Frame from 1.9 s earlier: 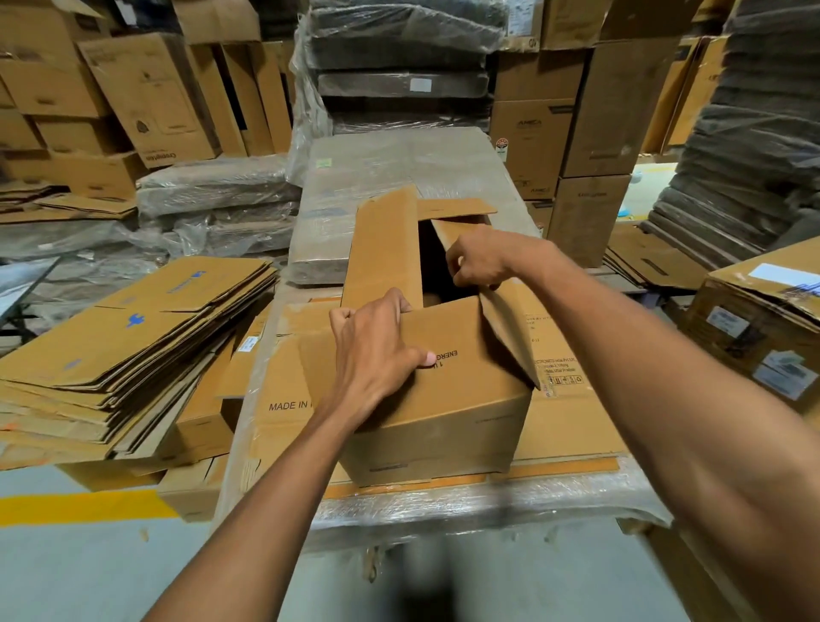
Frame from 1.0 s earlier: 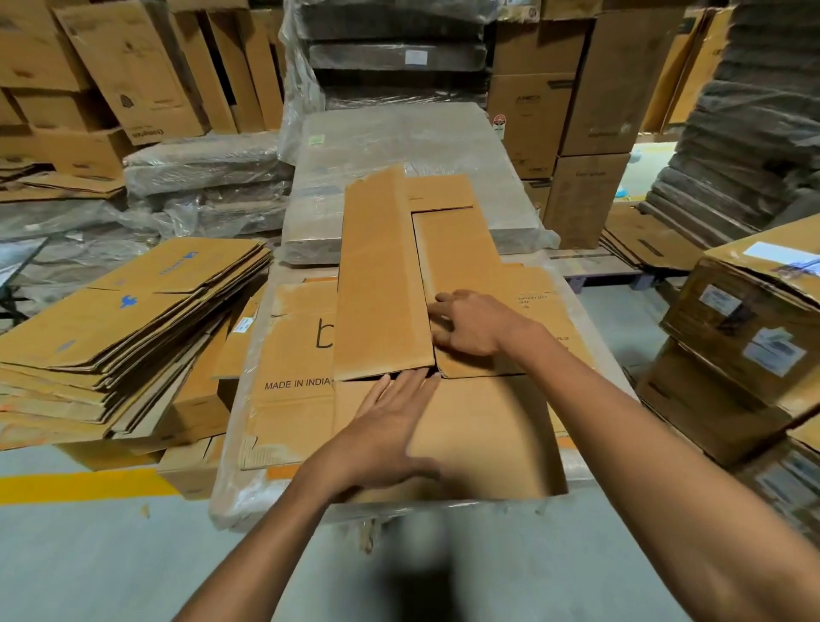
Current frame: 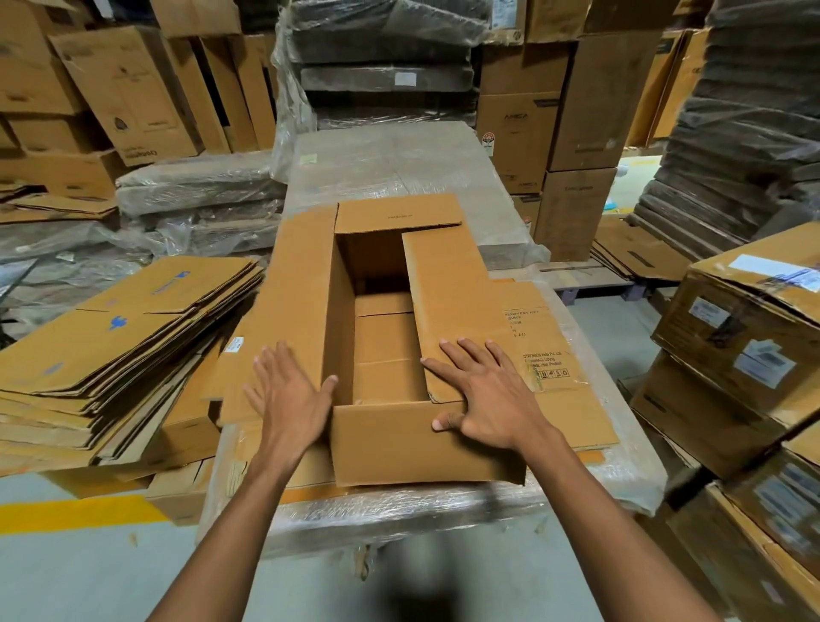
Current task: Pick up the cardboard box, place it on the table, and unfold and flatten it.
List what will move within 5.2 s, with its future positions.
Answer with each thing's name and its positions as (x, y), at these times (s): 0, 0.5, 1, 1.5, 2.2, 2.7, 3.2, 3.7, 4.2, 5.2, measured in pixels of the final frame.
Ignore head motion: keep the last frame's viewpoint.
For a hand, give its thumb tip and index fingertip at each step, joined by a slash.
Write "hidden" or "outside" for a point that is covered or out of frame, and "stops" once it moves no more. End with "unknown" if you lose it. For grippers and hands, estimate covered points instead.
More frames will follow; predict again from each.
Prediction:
Crompton ceiling fan cardboard box: (391, 336) (422, 352) (437, 331) (467, 336) (467, 339) (466, 337) (470, 356) (468, 357) (471, 374) (448, 351)
left hand: (334, 376)/(280, 345) (362, 398)/(362, 391) (365, 371)/(355, 345) (434, 380)/(417, 364) (333, 328)/(299, 295) (291, 359)/(282, 341) (299, 362)/(279, 329) (293, 391)/(269, 343) (288, 395)/(266, 353) (279, 412)/(299, 414)
right hand: (427, 420)/(424, 352) (362, 364)/(374, 362) (405, 362)/(391, 343) (548, 368)/(524, 348) (452, 395)/(456, 390) (445, 386)/(453, 384) (425, 352)/(439, 358) (413, 279)/(440, 221) (432, 292)/(430, 246) (636, 369)/(641, 351)

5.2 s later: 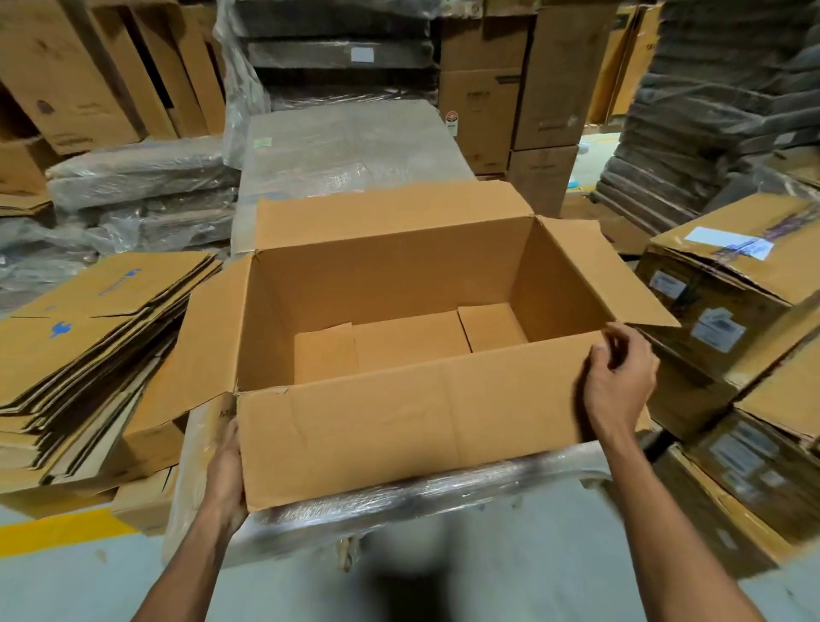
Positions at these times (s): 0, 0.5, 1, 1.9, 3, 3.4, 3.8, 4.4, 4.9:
Crompton ceiling fan cardboard box: (416, 340) (413, 325) (411, 313) (403, 319) (398, 357) (402, 378) (404, 391) (393, 372) (391, 378)

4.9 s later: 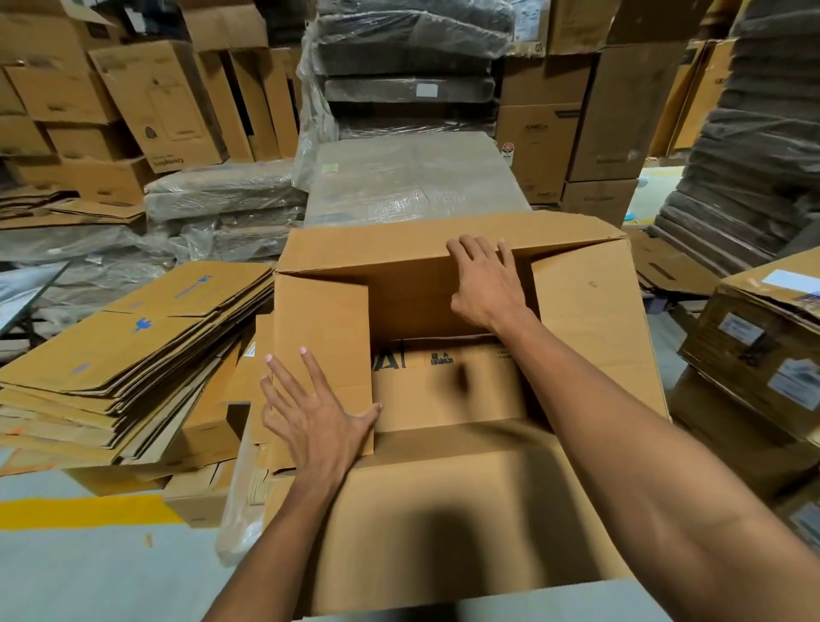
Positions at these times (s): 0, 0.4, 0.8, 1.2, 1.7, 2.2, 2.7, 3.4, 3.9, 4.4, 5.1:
Crompton ceiling fan cardboard box: (448, 398) (457, 367) (469, 368) (470, 372) (508, 355) (513, 341) (511, 324) (496, 372) (504, 316) (454, 295) (469, 334)
left hand: (385, 410)/(303, 351) (389, 370)/(308, 313) (391, 365)/(310, 311) (393, 366)/(313, 312) (424, 314)/(335, 294) (428, 291)/(372, 283) (416, 294)/(425, 300) (452, 266)/(458, 287) (479, 399)/(452, 342) (388, 263)/(377, 295) (372, 308)/(369, 312)
right hand: (460, 295)/(453, 245) (507, 353)/(513, 340) (592, 298)/(612, 275) (615, 357)/(619, 316) (559, 364)/(570, 352) (594, 430)/(615, 412) (571, 330)/(556, 324) (472, 212)/(498, 223) (538, 161)/(536, 171) (565, 343)/(569, 334) (527, 375)/(516, 382)

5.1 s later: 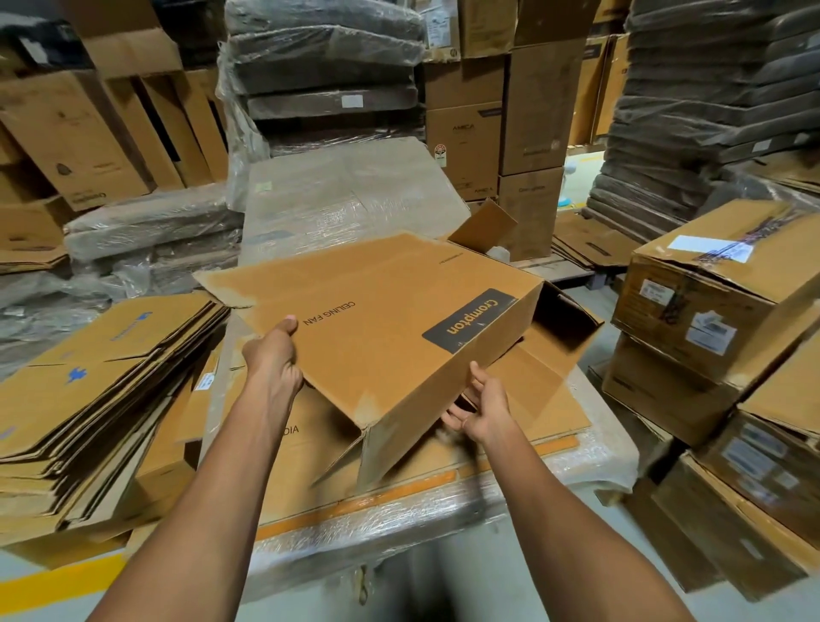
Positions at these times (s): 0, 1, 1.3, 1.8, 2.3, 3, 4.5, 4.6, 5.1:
Crompton ceiling fan cardboard box: (404, 333) (391, 337) (393, 346) (392, 365) (398, 379) (375, 391) (362, 387) stops
taped cardboard box with white labels: (717, 285) (717, 285) (717, 285) (717, 285) (717, 285) (717, 285) (717, 285) (717, 285) (813, 130)
left hand: (304, 322)/(300, 326) (347, 359)/(366, 361) (354, 430)/(350, 405) (261, 429)/(286, 423) (332, 472)/(334, 470) (290, 483)/(300, 486) (513, 353)/(513, 358) (550, 339)/(549, 344) (673, 243)/(658, 244)
right hand: (465, 364)/(458, 373) (477, 407)/(475, 408) (468, 403)/(467, 407) (484, 401)/(505, 412) (446, 421)/(455, 432) (442, 444)/(452, 446) (605, 358)/(594, 354) (643, 343)/(634, 337) (767, 264)/(800, 282)

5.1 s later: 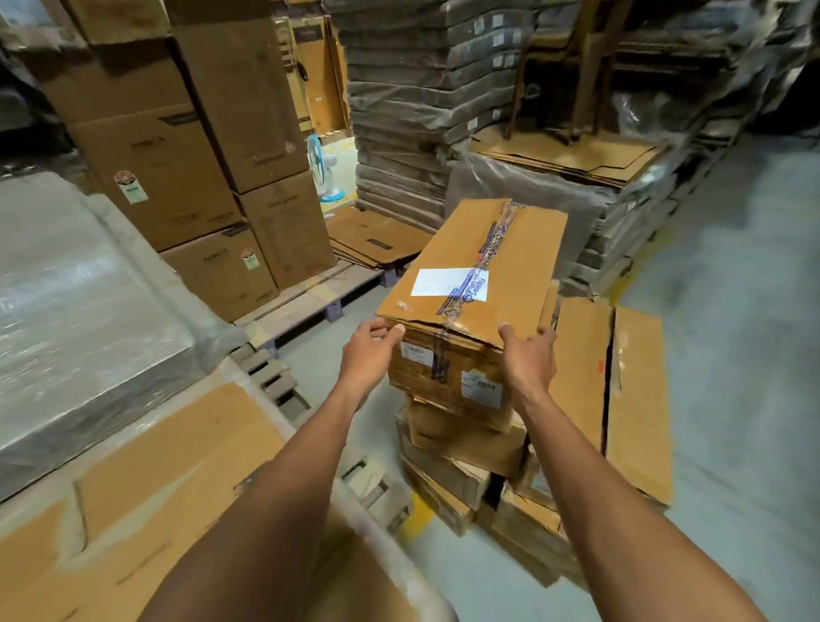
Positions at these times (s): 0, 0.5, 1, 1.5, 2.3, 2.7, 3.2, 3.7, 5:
taped cardboard box with white labels: (471, 301) (478, 284) (396, 323) outside hidden outside hidden hidden outside
left hand: (400, 322)/(388, 319) (419, 308)/(393, 307) (338, 346)/(302, 336) outside unknown
right hand: (503, 322)/(538, 328) (505, 325)/(539, 333) (474, 341)/(507, 328) outside/(151, 520) outside outside outside outside unknown

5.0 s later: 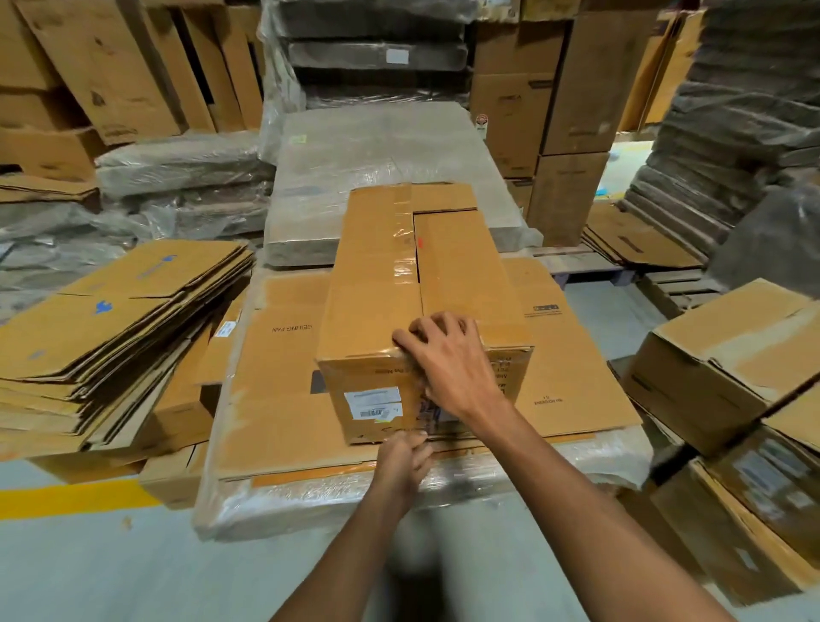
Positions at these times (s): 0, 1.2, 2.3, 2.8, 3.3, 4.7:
taped cardboard box with white labels: (420, 308) (422, 300) (426, 306) (429, 316) (430, 316) (406, 317)
left hand: (423, 442)/(427, 437) (420, 311)/(415, 297) (454, 339)/(444, 325) (502, 472)/(470, 381) (463, 435)/(437, 377) (356, 367)/(314, 333)
right hand: (427, 375)/(403, 336) (417, 316)/(419, 300) (465, 257)/(466, 262) (422, 312)/(432, 305) (446, 393)/(445, 325) (449, 417)/(444, 329)

